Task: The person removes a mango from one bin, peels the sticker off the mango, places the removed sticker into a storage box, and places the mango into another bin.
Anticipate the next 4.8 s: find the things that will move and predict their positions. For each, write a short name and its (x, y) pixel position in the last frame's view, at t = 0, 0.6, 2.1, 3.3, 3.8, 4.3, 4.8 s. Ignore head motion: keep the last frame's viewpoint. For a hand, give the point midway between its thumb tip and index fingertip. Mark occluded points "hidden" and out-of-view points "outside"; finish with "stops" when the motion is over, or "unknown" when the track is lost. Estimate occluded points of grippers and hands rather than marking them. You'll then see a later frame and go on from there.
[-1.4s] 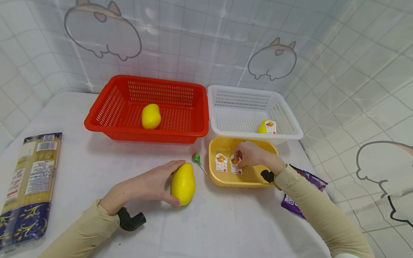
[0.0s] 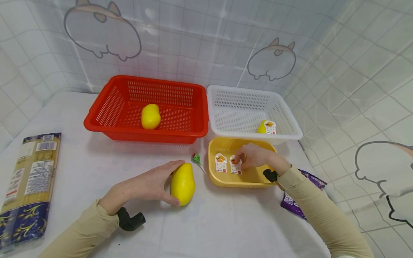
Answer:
left hand: (178, 184) (178, 184) (178, 183) (177, 183) (177, 183) (171, 170) (156, 145)
right hand: (233, 168) (234, 167) (211, 161) (180, 175) stops

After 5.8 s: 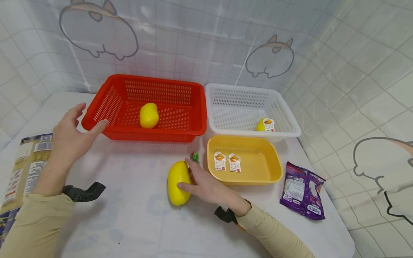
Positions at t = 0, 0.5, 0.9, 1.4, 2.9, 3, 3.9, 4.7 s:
plain yellow mango: (179, 183) (179, 184) (178, 184) (178, 184) (179, 164) (179, 163) (176, 149) (172, 130)
right hand: (175, 172) (174, 174) (172, 175) (172, 175) (171, 154) (171, 152) (169, 139) (165, 119)

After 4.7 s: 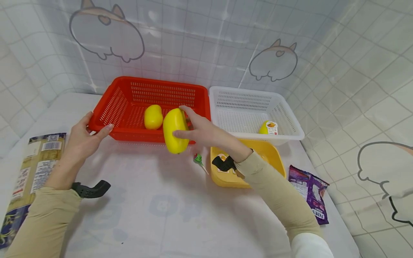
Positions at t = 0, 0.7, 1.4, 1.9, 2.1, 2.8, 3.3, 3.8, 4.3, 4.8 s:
plain yellow mango: (176, 131) (174, 118) (175, 111) (174, 108) (174, 107) (173, 107) (174, 106) (174, 111) (173, 116) (173, 118)
right hand: (170, 120) (167, 107) (167, 100) (166, 97) (166, 97) (166, 97) (168, 96) (168, 102) (167, 107) (166, 111)

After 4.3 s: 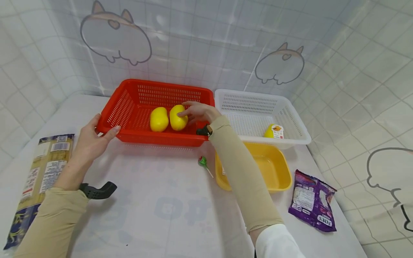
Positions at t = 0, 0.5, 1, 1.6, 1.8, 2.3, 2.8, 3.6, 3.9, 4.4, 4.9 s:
right hand: (172, 109) (172, 113) (172, 112) (172, 113) (172, 113) (172, 113) (173, 110) (175, 102) (176, 103) (181, 106) (189, 109)

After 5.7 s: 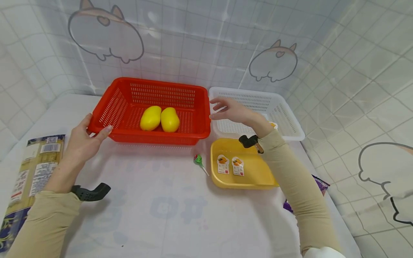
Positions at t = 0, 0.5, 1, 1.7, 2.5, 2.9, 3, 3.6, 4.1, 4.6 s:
right hand: (204, 110) (218, 110) (231, 114) (248, 114) (263, 120) (267, 124) (268, 125) (263, 126) (260, 127) (260, 128)

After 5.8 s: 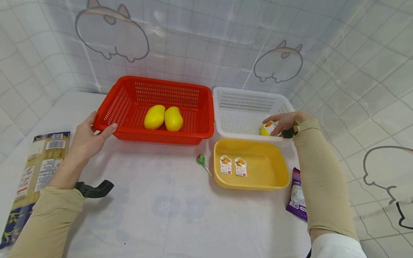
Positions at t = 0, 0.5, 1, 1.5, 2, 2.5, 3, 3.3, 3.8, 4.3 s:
yellow mango with sticker: (269, 129) (269, 128) (271, 126) (270, 123) (269, 121) (269, 119) (264, 118) (260, 118) (254, 121) (246, 129)
right hand: (262, 130) (262, 127) (264, 124) (264, 121) (263, 118) (264, 116) (259, 115) (255, 116) (249, 120) (240, 129)

